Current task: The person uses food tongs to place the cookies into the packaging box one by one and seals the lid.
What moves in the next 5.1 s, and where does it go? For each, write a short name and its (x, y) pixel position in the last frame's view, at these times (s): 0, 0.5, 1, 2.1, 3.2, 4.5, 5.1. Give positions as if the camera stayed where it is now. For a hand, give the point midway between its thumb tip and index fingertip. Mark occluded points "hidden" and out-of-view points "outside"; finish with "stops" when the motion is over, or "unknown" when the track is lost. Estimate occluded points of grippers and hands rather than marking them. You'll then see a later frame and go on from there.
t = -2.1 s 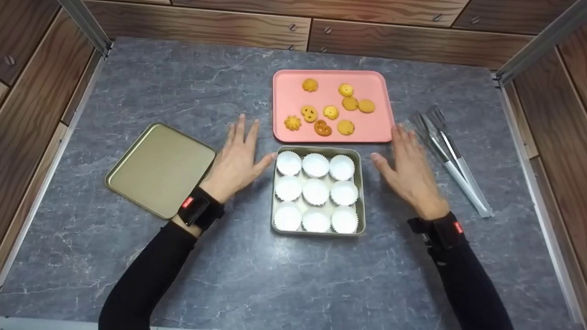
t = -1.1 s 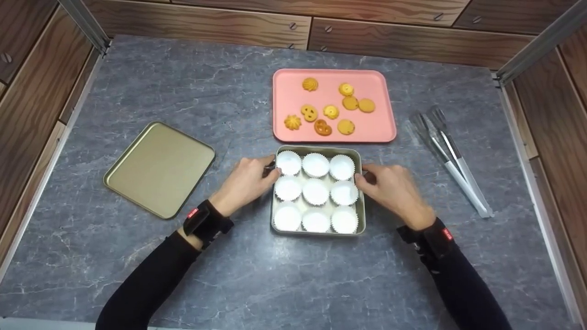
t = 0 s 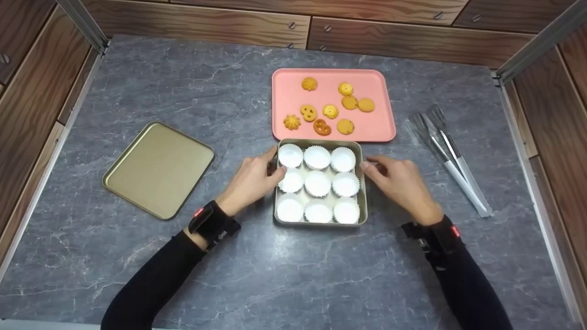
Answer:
metal food tongs: (450, 160) (450, 160) (452, 160) (441, 151) (401, 150) stops
right hand: (371, 165) (421, 145) (447, 144) (435, 148) (395, 153) stops

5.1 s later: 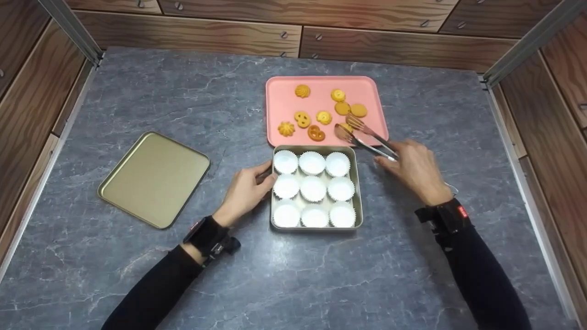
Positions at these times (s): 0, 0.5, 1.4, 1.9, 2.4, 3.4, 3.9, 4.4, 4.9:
metal food tongs: (393, 155) (394, 154) (361, 169) (349, 172) (346, 174) (377, 150) (379, 140) (373, 139) (371, 138)
round golden cookie: (344, 130) (343, 123) (299, 149) (288, 159) (286, 161) stops
right hand: (386, 156) (388, 154) (355, 171) (343, 177) (340, 177) (372, 152) (376, 144) (371, 145) (368, 145)

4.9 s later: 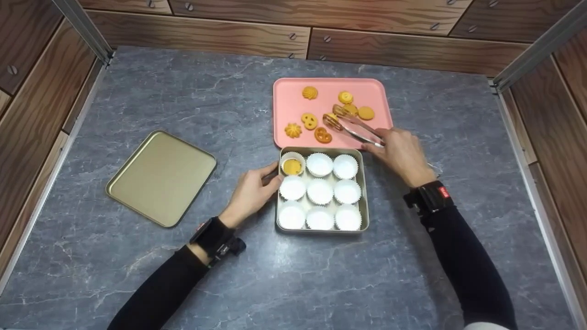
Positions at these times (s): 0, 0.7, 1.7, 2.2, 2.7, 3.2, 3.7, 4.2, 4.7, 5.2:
metal food tongs: (378, 141) (379, 141) (383, 143) (394, 153) (395, 164) (391, 175) (388, 180) (384, 179) (381, 178) (382, 165)
yellow swirl cookie: (330, 120) (328, 124) (336, 118) (342, 121) (337, 133) (326, 152) (323, 161) (321, 163) (317, 167) (317, 167)
right hand: (375, 149) (376, 148) (380, 149) (388, 154) (387, 164) (383, 177) (378, 183) (375, 183) (373, 183) (374, 163)

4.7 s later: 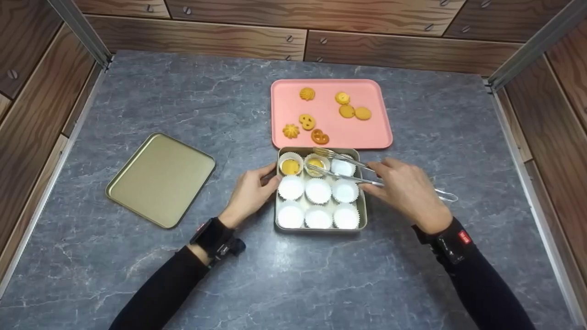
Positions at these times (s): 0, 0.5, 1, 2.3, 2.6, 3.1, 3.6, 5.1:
metal food tongs: (378, 177) (379, 163) (365, 142) (354, 137) (354, 138) (358, 140) (361, 139) (386, 144)
chocolate chip cookie: (307, 122) (307, 122) (307, 122) (308, 121) (308, 121) (311, 121) (313, 121) (334, 119)
right hand: (370, 182) (371, 162) (364, 151) (353, 146) (353, 146) (357, 146) (359, 146) (380, 151)

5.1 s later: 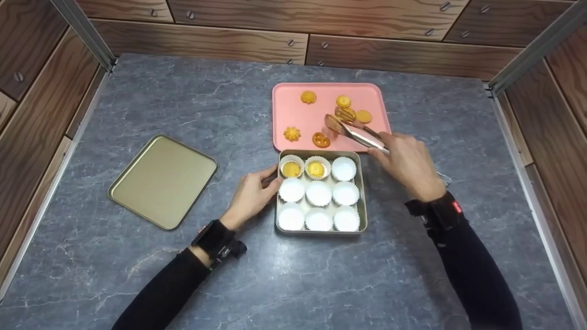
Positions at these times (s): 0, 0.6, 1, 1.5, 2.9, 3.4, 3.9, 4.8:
metal food tongs: (386, 148) (403, 166) (409, 182) (414, 188) (407, 167) (412, 146) (410, 149) (407, 148)
chocolate chip cookie: (335, 122) (341, 134) (340, 152) (343, 163) (341, 170) stops
right hand: (381, 154) (392, 166) (397, 181) (398, 187) (399, 165) (408, 151) (407, 155) (404, 151)

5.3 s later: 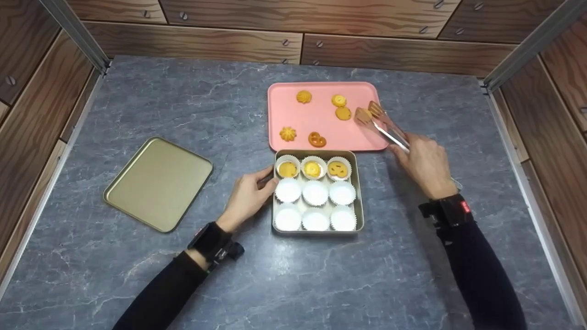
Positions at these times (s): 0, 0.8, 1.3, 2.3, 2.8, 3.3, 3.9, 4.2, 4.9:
metal food tongs: (408, 148) (407, 154) (401, 161) (379, 177) (366, 192) (358, 195) (352, 196) (354, 195) (363, 174)
plain round golden cookie: (364, 115) (356, 117) (347, 120) (314, 148) (296, 177) (290, 187) (286, 190) stops
right hand: (403, 151) (401, 154) (394, 158) (373, 180) (359, 195) (352, 199) (346, 201) (348, 200) (356, 172)

